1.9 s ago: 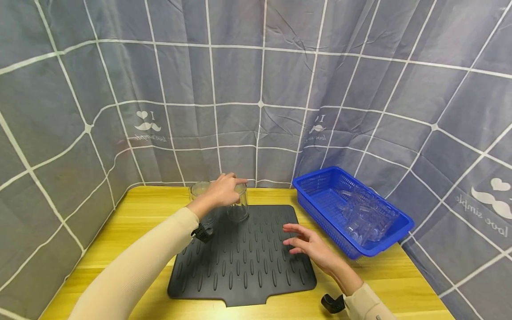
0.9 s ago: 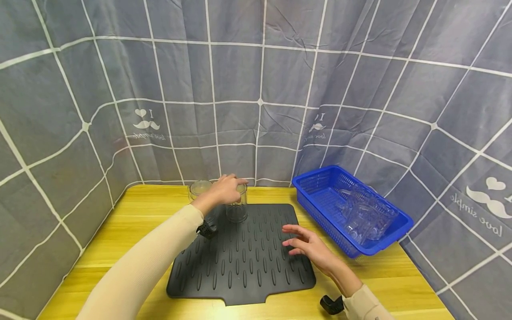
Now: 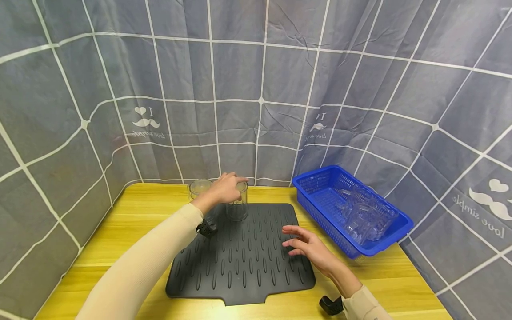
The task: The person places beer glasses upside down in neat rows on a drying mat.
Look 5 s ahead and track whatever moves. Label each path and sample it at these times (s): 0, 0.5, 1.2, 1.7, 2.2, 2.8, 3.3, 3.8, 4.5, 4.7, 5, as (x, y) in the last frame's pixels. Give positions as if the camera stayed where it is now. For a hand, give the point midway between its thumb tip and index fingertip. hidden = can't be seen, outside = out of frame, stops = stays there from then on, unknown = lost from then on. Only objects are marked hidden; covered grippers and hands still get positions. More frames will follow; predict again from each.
left hand: (242, 189) (245, 189) (247, 188) (244, 184) (245, 194) (248, 213) (252, 233) (251, 239) (247, 243) (250, 245) (253, 246)
right hand: (283, 235) (284, 235) (285, 235) (284, 234) (284, 232) (282, 229) (284, 226) (285, 223) (301, 210) (308, 208) (321, 204)

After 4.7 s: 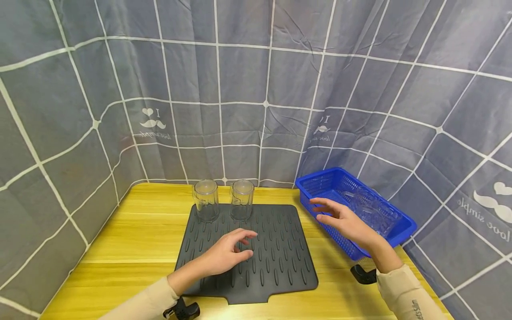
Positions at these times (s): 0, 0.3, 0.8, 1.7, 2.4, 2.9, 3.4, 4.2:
right hand: (311, 209) (324, 205) (343, 200) (358, 206) (362, 211) (361, 213) (359, 214) (357, 216)

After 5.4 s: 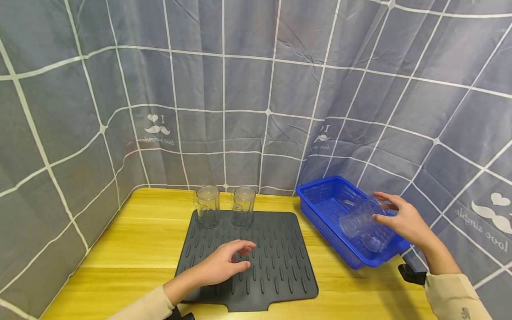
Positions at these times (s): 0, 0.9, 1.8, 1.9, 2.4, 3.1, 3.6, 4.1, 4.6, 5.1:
clear beer glass with handle: (361, 219) (342, 215) (320, 225) (318, 226) (300, 232) (287, 235) (285, 238) (284, 237) (284, 227) (286, 216)
left hand: (252, 255) (257, 255) (261, 253) (262, 252) (267, 242) (266, 235) (265, 236) (268, 233) (272, 221) (280, 208)
right hand: (370, 204) (358, 204) (336, 213) (334, 215) (320, 221) (309, 225) (305, 229) (307, 231) (312, 232) (317, 232)

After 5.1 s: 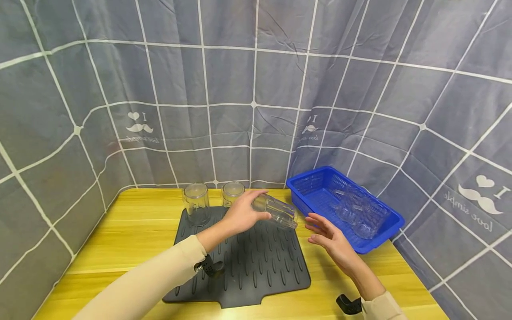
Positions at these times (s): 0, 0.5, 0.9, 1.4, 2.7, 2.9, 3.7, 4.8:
clear beer glass with handle: (274, 211) (276, 201) (275, 202) (272, 202) (270, 204) stops
left hand: (268, 202) (275, 189) (276, 190) (274, 190) (275, 191) (276, 190) (272, 194) (247, 220)
right hand: (307, 225) (308, 227) (308, 230) (310, 234) (308, 237) (308, 236) (305, 232) (306, 219)

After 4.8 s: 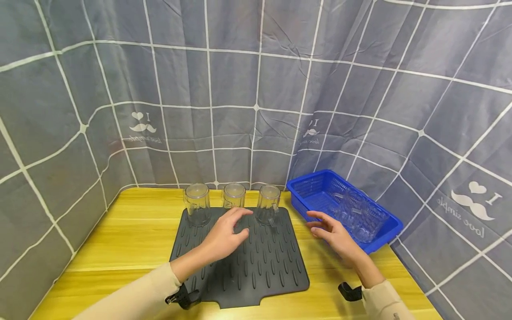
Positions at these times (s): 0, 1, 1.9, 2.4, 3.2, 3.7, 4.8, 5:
clear beer glass with handle: (368, 225) (368, 225) (368, 225) (368, 225) (367, 225) (368, 225) (366, 216) (364, 214)
left hand: (249, 221) (242, 239) (242, 241) stops
right hand: (307, 221) (334, 194) (360, 192) (363, 198) (366, 206) (367, 208) (370, 200) (371, 197)

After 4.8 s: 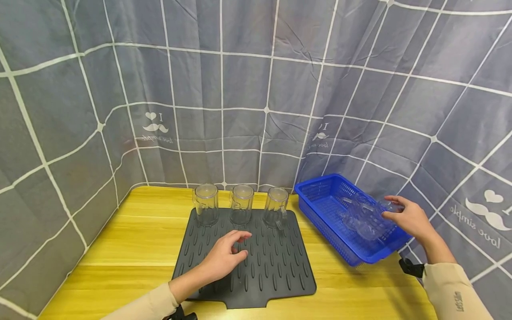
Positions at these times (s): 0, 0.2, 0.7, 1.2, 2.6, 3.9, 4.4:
clear beer glass with handle: (377, 221) (375, 218) (366, 210) (354, 206) (316, 220) (284, 238) (279, 238)
left hand: (248, 244) (248, 244) (249, 245) (248, 245) (253, 246) (258, 237) (254, 237)
right hand: (380, 205) (381, 202) (379, 196) (369, 194) (334, 207) (304, 228) (298, 229)

